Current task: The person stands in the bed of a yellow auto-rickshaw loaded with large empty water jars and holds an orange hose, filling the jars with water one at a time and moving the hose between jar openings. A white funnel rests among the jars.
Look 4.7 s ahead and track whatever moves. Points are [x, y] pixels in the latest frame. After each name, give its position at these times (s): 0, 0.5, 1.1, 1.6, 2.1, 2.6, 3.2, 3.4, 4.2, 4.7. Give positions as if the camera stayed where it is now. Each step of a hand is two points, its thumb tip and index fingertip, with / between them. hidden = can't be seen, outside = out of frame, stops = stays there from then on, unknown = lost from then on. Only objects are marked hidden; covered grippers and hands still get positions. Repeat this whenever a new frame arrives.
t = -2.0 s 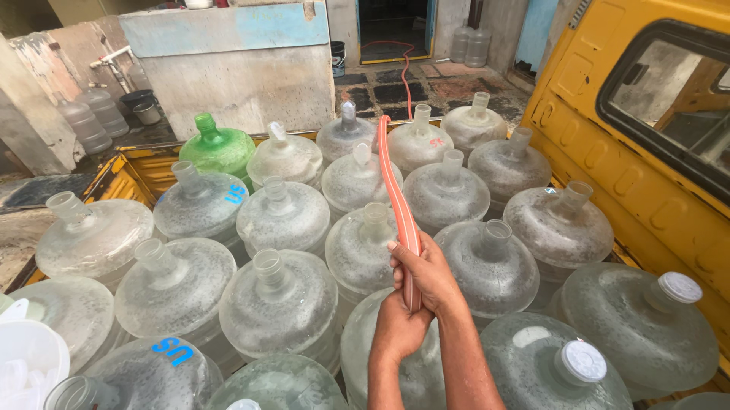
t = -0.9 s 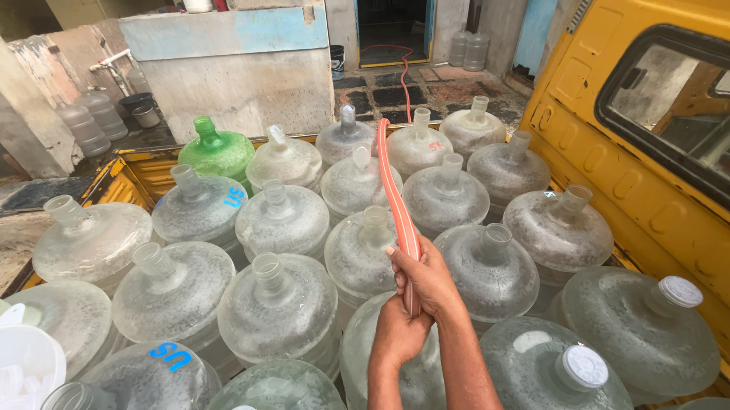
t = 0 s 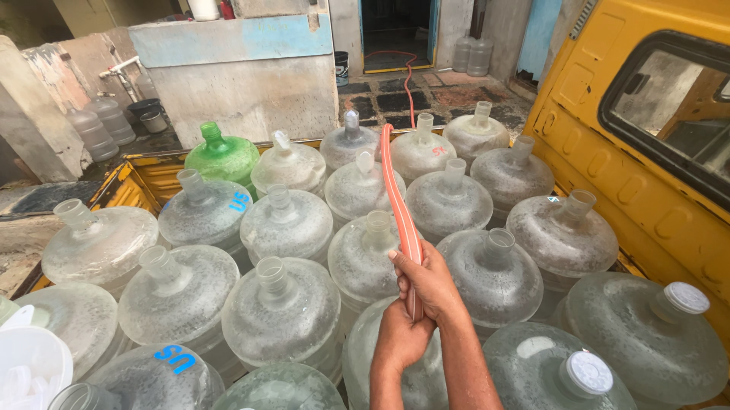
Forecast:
orange hose: [396, 202] [397, 201] [396, 201] [395, 202] [397, 201] [397, 200] [398, 199] [395, 198] [508, 124] [469, 163]
left hand: [433, 313]/[431, 314] [434, 311]/[431, 314] [433, 312]/[430, 315] [434, 312]/[429, 313] [435, 311]/[431, 312] [435, 310]/[430, 312] [436, 309]/[432, 309] [431, 309]/[429, 304] [531, 237]/[511, 222] [458, 240]/[443, 211]
right hand: [391, 254]/[399, 251] [391, 252]/[399, 253] [391, 252]/[399, 253] [390, 253]/[398, 254] [392, 252]/[400, 254] [392, 251]/[401, 253] [394, 252]/[401, 252] [392, 250]/[399, 252] [505, 148]/[511, 154] [477, 193]/[482, 197]

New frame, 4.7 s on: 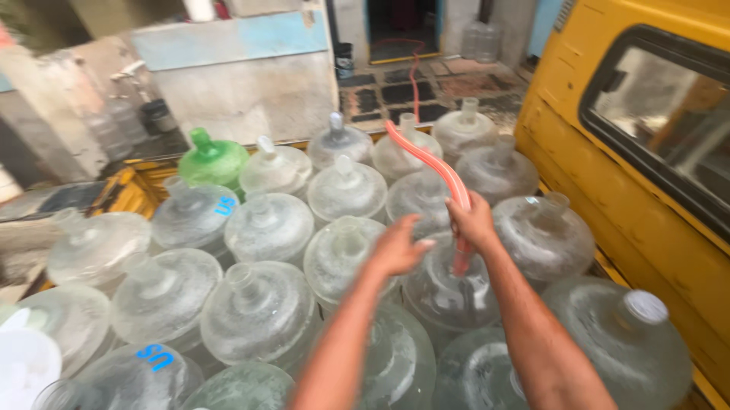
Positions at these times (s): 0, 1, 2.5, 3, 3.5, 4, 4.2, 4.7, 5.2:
orange hose: [439, 167] [430, 169] [425, 167] [426, 168] [428, 171] [427, 170] [428, 171] [437, 166] [424, 158]
white plastic funnel: [23, 369] outside [161, 314] [153, 322] stops
white jar cap: hidden hidden hidden [213, 292] [352, 349] [367, 324] hidden hidden hidden
left hand: [425, 245]/[412, 216] [103, 365]/[65, 356] [199, 321]/[194, 316] [199, 301]/[206, 279] [366, 351]/[348, 331] [383, 327]/[365, 312] [379, 331]/[365, 318] [456, 247]/[450, 230] [471, 237]/[459, 227]
right hand: [447, 197]/[452, 201] [442, 203]/[448, 206] [445, 204]/[451, 211] [441, 203]/[446, 207] [434, 204]/[442, 206] [432, 206]/[439, 208] [432, 205]/[439, 209] [439, 193]/[441, 197] [424, 167]/[426, 170]

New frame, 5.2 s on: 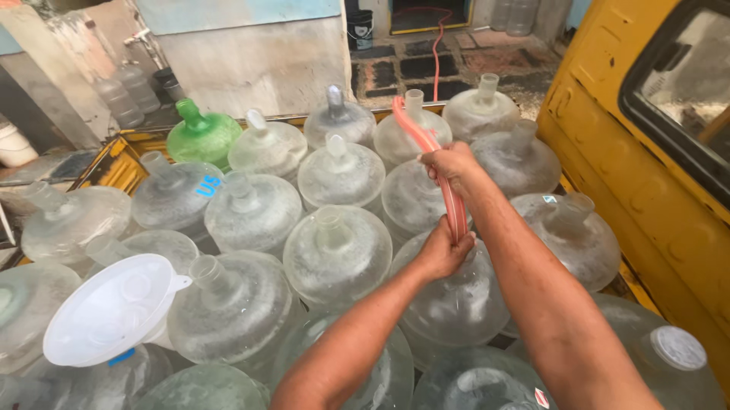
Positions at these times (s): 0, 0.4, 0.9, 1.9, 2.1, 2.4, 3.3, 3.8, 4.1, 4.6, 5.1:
orange hose: [424, 141] [456, 106] [436, 95] [455, 143] [452, 147] stops
left hand: [472, 236]/[460, 222] [474, 229]/[461, 224] [473, 213]/[467, 211] [480, 242]/[476, 238] [479, 241]/[474, 246] stops
right hand: [424, 153]/[426, 156] [450, 127]/[453, 132] [419, 99]/[424, 96] [441, 179]/[450, 184] stops

